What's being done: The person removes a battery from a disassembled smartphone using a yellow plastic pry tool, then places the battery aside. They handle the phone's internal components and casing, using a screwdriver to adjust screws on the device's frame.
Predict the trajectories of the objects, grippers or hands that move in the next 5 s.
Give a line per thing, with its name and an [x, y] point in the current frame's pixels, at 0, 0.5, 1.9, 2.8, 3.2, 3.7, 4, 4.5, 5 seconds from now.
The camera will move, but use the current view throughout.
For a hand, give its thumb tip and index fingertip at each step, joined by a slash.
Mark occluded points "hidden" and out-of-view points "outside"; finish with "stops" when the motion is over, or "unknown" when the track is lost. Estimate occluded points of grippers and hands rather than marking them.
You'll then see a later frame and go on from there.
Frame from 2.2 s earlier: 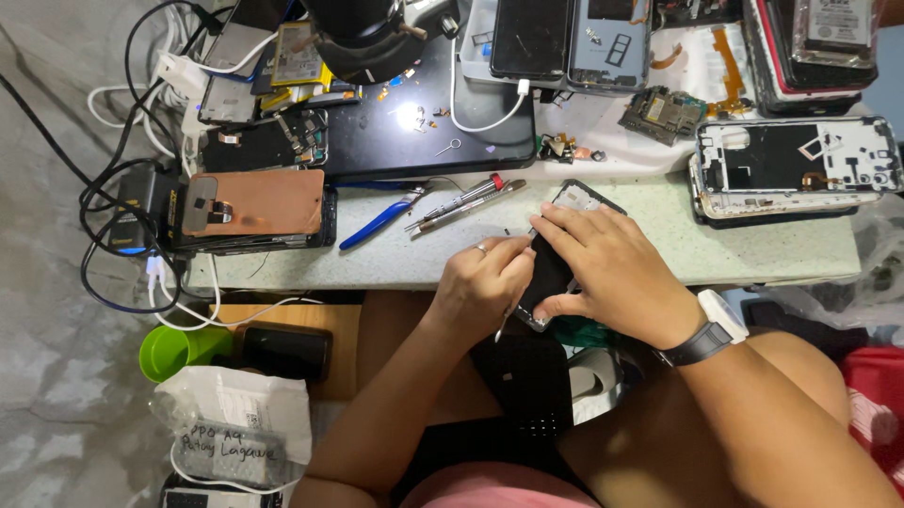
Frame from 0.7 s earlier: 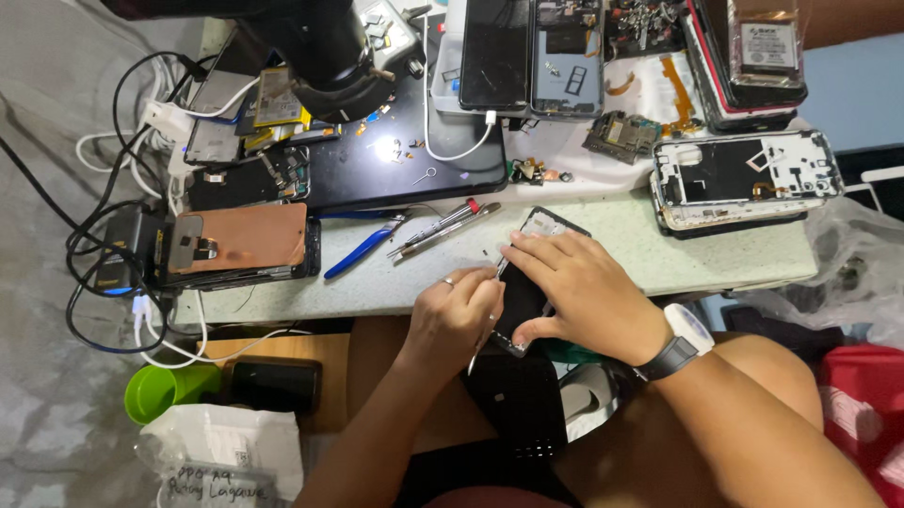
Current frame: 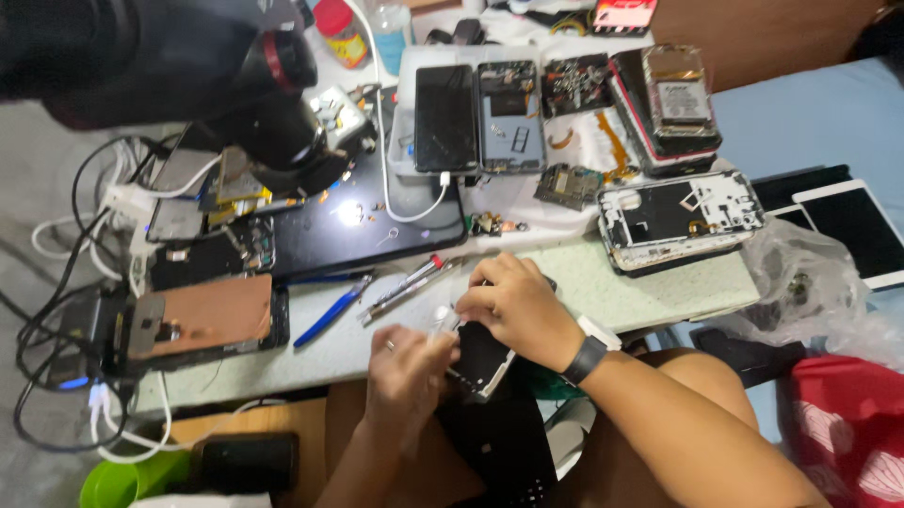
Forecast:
phone frame with black and silver inner panel: [492, 346] [481, 322] [474, 316] [481, 310] [484, 306] [485, 313] [468, 272] [429, 276] [427, 278]
thin metal pry tool: [428, 370] [423, 365] [415, 350] [415, 346] [416, 349] [408, 343] [348, 323] [392, 334] [396, 336]
left hand: [453, 353]/[451, 336] [468, 355]/[449, 336] [438, 329]/[431, 320] [442, 330]/[432, 320] [441, 331]/[431, 322] [440, 331]/[428, 325] [380, 304]/[380, 273] [435, 295]/[428, 283] [439, 296]/[435, 290]
right hand: [465, 317]/[461, 308] [477, 290]/[476, 284] [473, 278]/[474, 272] [488, 259]/[484, 258] [555, 285]/[569, 287] [519, 287]/[521, 262] [529, 255]/[529, 251] [499, 272]/[492, 266] [490, 277]/[492, 268]

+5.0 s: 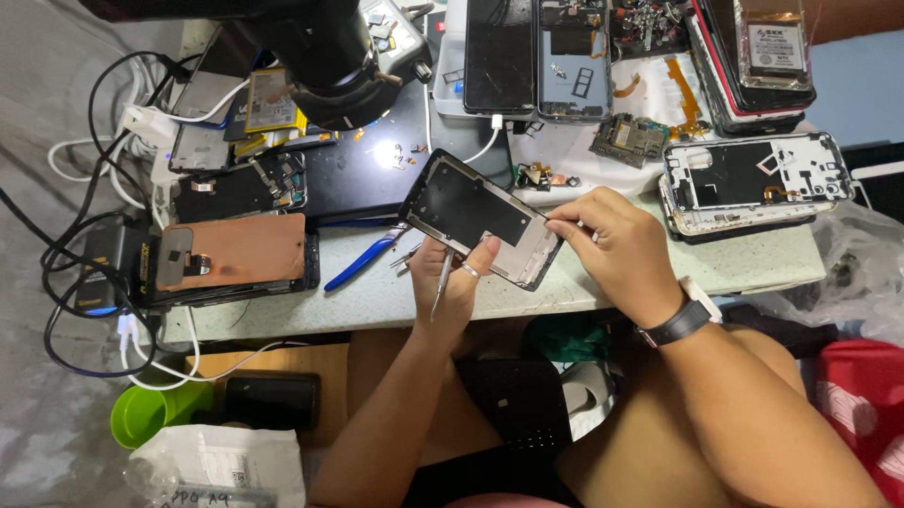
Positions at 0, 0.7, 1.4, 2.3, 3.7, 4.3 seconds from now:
phone frame with black and silver inner panel: [482, 220] [473, 218] [477, 221] [478, 221] [490, 220] [521, 247]
thin metal pry tool: [442, 279] [438, 282] [447, 287] [450, 284] [444, 280] [476, 291]
left hand: [493, 241]/[488, 234] [488, 239]/[482, 231] [492, 247]/[486, 238] [497, 246]/[489, 239] [496, 243]/[489, 223] [529, 270]/[515, 237]
right hand: [553, 226]/[556, 215] [544, 219]/[551, 211] [553, 231]/[555, 218] [557, 238]/[558, 239] [668, 243]/[668, 209] outside

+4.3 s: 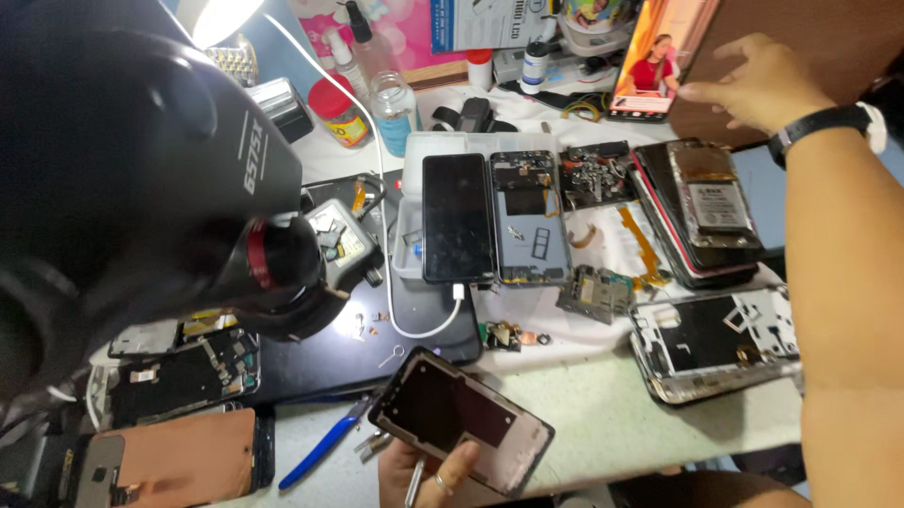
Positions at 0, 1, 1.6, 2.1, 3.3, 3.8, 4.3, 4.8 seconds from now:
phone frame with black and silver inner panel: [462, 421] [467, 425] [469, 429] [468, 430] [443, 435] [428, 432] [419, 439] [415, 432]
thin metal pry tool: [415, 483] [422, 490] [423, 490] [423, 489] [392, 490] [383, 496] [386, 506] [392, 506]
left hand: [471, 451]/[456, 408] [477, 452]/[463, 416] [477, 458]/[462, 412] [477, 455]/[460, 409] [447, 451]/[444, 421] [432, 456]/[425, 425] stops
right hand: [688, 93]/[727, 53] [684, 64]/[721, 60] [693, 59]/[719, 59] [704, 53]/[721, 53] [501, 447]/[508, 428] [498, 438]/[500, 423] [493, 455]/[496, 442] [483, 437]/[497, 445]

